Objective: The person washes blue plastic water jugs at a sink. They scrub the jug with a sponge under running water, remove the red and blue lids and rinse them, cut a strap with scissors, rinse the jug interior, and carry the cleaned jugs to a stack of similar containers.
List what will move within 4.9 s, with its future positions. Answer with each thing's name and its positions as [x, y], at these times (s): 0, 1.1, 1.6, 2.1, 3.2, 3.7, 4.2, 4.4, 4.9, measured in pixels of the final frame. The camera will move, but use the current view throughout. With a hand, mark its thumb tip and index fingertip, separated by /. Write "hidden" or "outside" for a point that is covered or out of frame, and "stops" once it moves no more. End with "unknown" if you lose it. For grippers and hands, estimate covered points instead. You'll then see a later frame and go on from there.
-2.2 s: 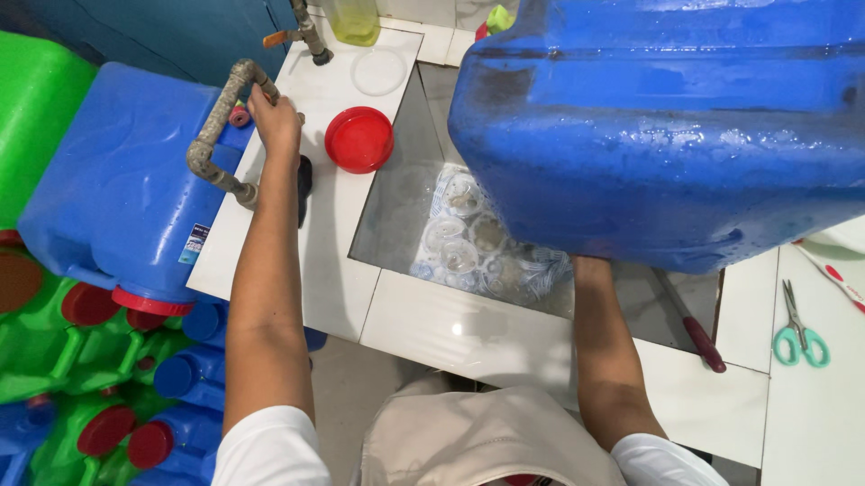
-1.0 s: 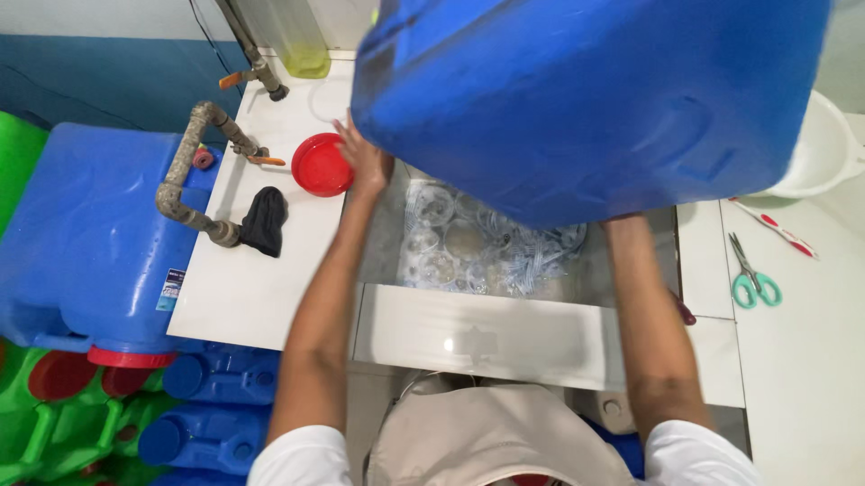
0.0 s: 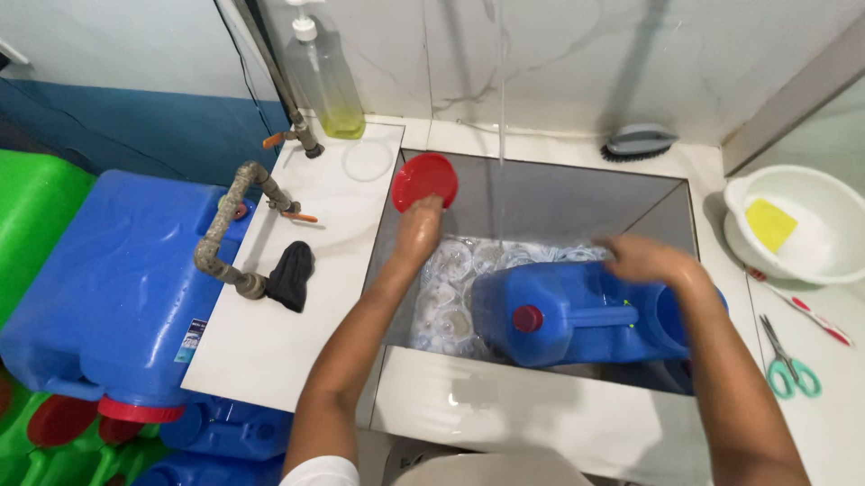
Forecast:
blue jug with small red spout cap: [588, 313] [588, 313] [588, 313] [599, 320] [393, 318] outside outside outside [210, 449]
large red lid: [424, 185] [500, 151] [546, 205] [697, 314] [294, 270] outside outside outside [261, 457]
orange valve handle on straight pipe: [273, 140] [273, 140] [289, 155] [288, 162] hidden hidden hidden hidden hidden
left hand: [437, 210]/[439, 209] [402, 149]/[400, 124] [326, 158]/[298, 142] [582, 283]/[563, 267] [339, 311]/[326, 291] outside outside outside [293, 472]/[279, 470]
right hand: [600, 264]/[594, 241] [503, 190]/[491, 183] [569, 184]/[582, 172] [748, 293]/[747, 289] [577, 218]/[552, 219] [259, 339]/[250, 332] [302, 345]/[295, 337] [322, 325]/[316, 310] [311, 350]/[315, 313]

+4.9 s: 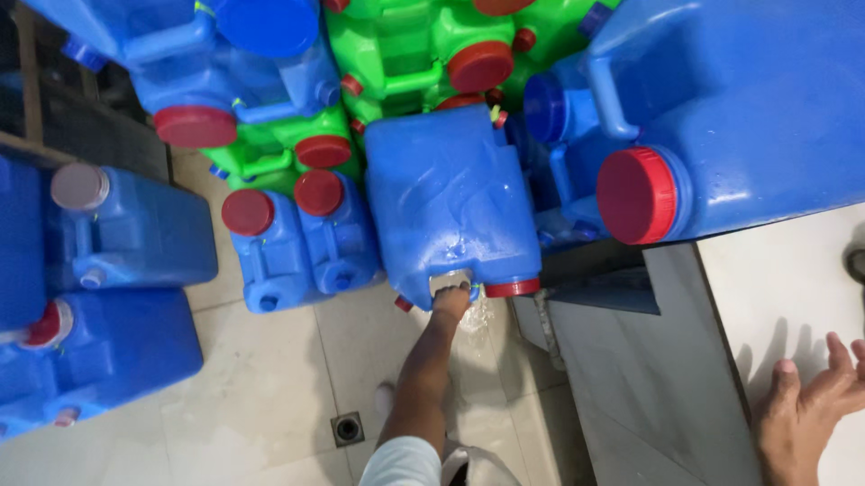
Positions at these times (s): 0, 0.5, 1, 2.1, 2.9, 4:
blue jug with small red spout cap: [453, 203] [472, 194] stops
left hand: [474, 301]/[467, 282] [427, 278]/[431, 264] [115, 313]/[118, 303] outside outside outside
right hand: [782, 362]/[837, 342] [602, 306]/[613, 281] [209, 270]/[183, 249] [117, 232]/[94, 222] [486, 345]/[489, 316] outside

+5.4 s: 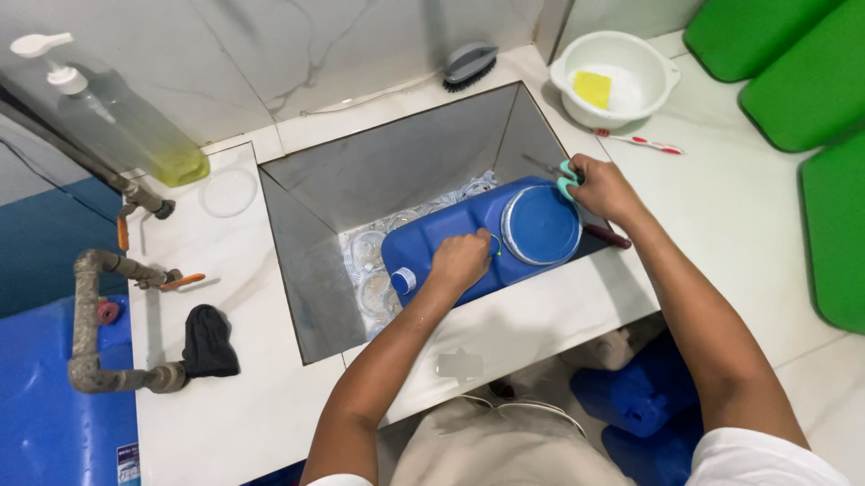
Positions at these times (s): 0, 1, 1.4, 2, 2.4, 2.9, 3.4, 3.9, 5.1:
blue jug with blue lid: [476, 246] [455, 232] [464, 232] [463, 232] [417, 217] [402, 214] [407, 204] [422, 200] [435, 195]
teal-handled scissors: [562, 174] [513, 144] [478, 146] [394, 106] [519, 84] [514, 173] [510, 210] [529, 216] [505, 200]
large clear plastic lid seal: [541, 225] [511, 202] [522, 206] [438, 162] [490, 101] hidden hidden hidden hidden
small white plastic cap seal: [403, 281] [375, 262] [386, 260] [387, 248] [416, 226] [449, 201] [464, 205] [480, 207] hidden
small blue spout cap: [399, 283] [371, 262] [381, 261] [381, 249] [414, 226] [451, 199] [466, 205] [484, 207] hidden
left hand: [485, 256]/[478, 246] [457, 230]/[446, 223] [469, 233]/[459, 222] [465, 232]/[458, 223] [374, 216]/[362, 216] [388, 163]/[393, 168] [401, 153]/[407, 160] [422, 152]/[427, 160] [457, 144]/[461, 152]
right hand: [565, 187]/[570, 173] [515, 160]/[511, 155] [491, 158]/[488, 143] [412, 110]/[406, 103] [530, 87]/[528, 82] [502, 177]/[503, 185] [519, 198]/[505, 241] [530, 199]/[533, 245] [517, 209]/[517, 195]

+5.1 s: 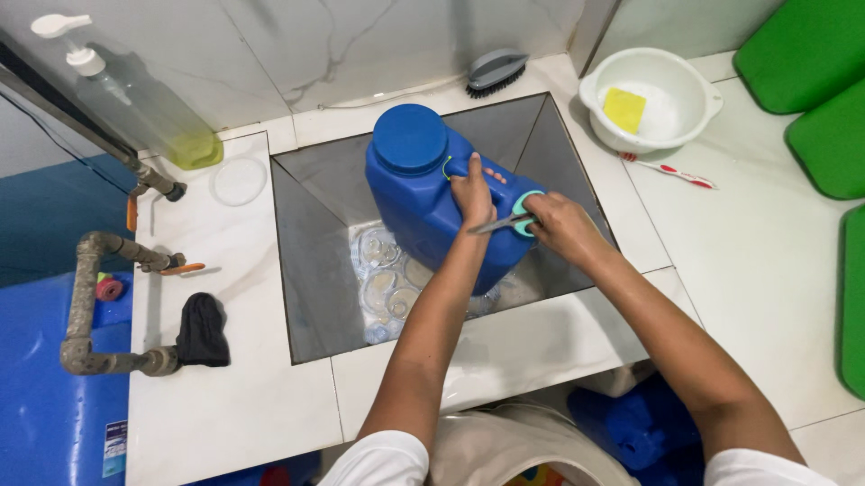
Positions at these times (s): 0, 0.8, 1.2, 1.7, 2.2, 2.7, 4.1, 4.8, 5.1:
blue jug with blue lid: [446, 200] [434, 206] [418, 217] [421, 213] [427, 210] [437, 206] [434, 215] [423, 217] [424, 210]
teal-handled scissors: [514, 219] [533, 198] [517, 212] [542, 131] [638, 202] [645, 207] stops
small white plastic cap seal: hidden [510, 222] [501, 195] [520, 153] hidden hidden hidden hidden hidden
small blue spout cap: hidden [510, 220] [498, 183] [503, 185] [509, 192] [517, 204] [521, 182] [508, 182] [491, 229]
left hand: [474, 150]/[478, 158] [447, 159]/[454, 165] [409, 165]/[427, 169] [415, 160]/[429, 163] [428, 159]/[439, 162] [446, 160]/[458, 167] [449, 171]/[458, 175] [433, 178]/[440, 180] [426, 174]/[433, 178]
right hand: [529, 226]/[529, 211] [529, 200]/[538, 185] [516, 230]/[525, 216] [528, 151]/[533, 141] [635, 204]/[638, 197] [502, 205]/[521, 200] [512, 180]/[528, 184] [497, 180]/[513, 183] [484, 240]/[496, 220]

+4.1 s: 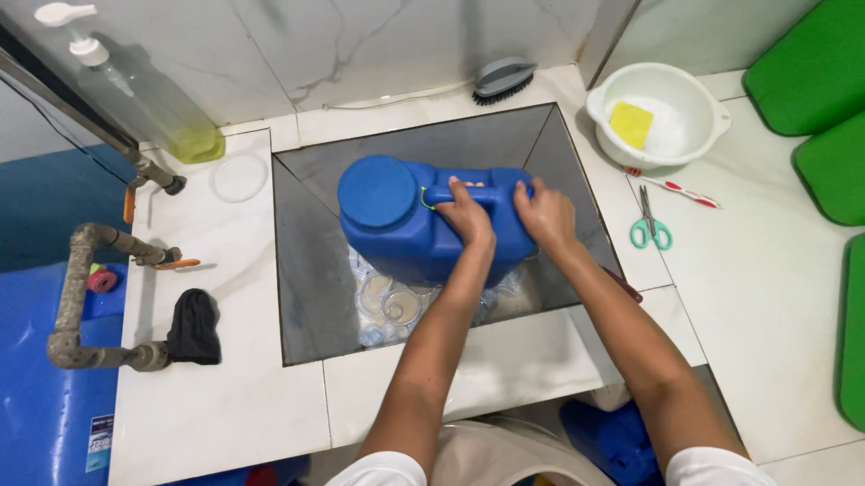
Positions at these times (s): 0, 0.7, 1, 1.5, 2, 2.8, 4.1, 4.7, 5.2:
blue jug with blue lid: [435, 220] [423, 221] [425, 214] [424, 219] [430, 214] [449, 215] [441, 214] [448, 224] [461, 220]
teal-handled scissors: [649, 223] [649, 223] [649, 223] [649, 223] [649, 223] [630, 224] [588, 226] [560, 214] [605, 181]
small blue spout cap: [524, 192] [511, 191] [491, 239] [500, 213] [549, 214] [695, 276] stops
small clear plastic ring: hidden hidden hidden hidden [508, 220] [540, 217] [532, 201] [550, 204] [576, 188]
left hand: [452, 177]/[461, 180] [436, 182]/[443, 186] [428, 178]/[436, 183] [430, 181]/[439, 185] [438, 175]/[441, 178] [475, 175]/[476, 179] [463, 167]/[463, 170] [482, 176]/[478, 183] [491, 179]/[487, 186]
right hand: [515, 188]/[531, 193] [500, 187]/[516, 192] [484, 248]/[497, 228] [491, 214]/[506, 207] [551, 196]/[556, 199] [625, 240]/[638, 239] [563, 233]/[570, 226] [550, 219]/[563, 216] [587, 186]/[588, 185]

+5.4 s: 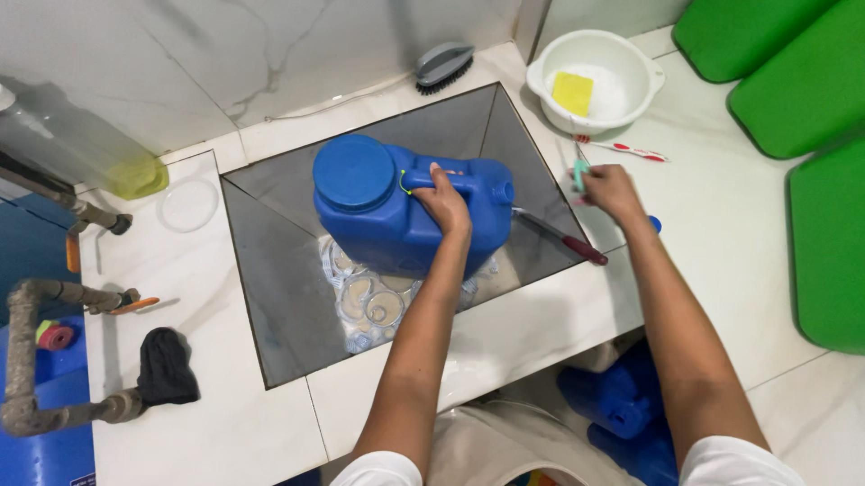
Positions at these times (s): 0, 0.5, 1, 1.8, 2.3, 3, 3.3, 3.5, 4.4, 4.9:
blue jug with blue lid: [412, 207] [420, 205] [412, 205] [396, 212] [408, 229] [437, 227] [423, 222] [418, 233] [414, 232] [388, 234]
teal-handled scissors: [580, 170] [624, 188] stops
small blue spout cap: [654, 224] [638, 227] [512, 193] [485, 196] [490, 175] [493, 236] [494, 264] [427, 311] hidden hidden
yellow sponge: [572, 93] [572, 93] [572, 93] [572, 93] [572, 93] [572, 93] [560, 96] [547, 98] [406, 132] [424, 168]
left hand: [433, 161]/[434, 170] [448, 160]/[448, 168] [436, 164]/[436, 173] [409, 175]/[411, 180] [419, 185]/[420, 188] [470, 185]/[468, 186] [451, 214]/[444, 212] [427, 234]/[417, 224] [429, 214]/[401, 217] [373, 217]/[350, 225]
right hand: [576, 175]/[580, 185] [622, 238]/[626, 212] [513, 209]/[505, 183] [474, 204]/[491, 195] [479, 174]/[493, 178] [506, 176]/[515, 182] [550, 95]/[559, 81] [538, 100]/[549, 77] [397, 162]/[398, 157] [416, 189]/[422, 161]

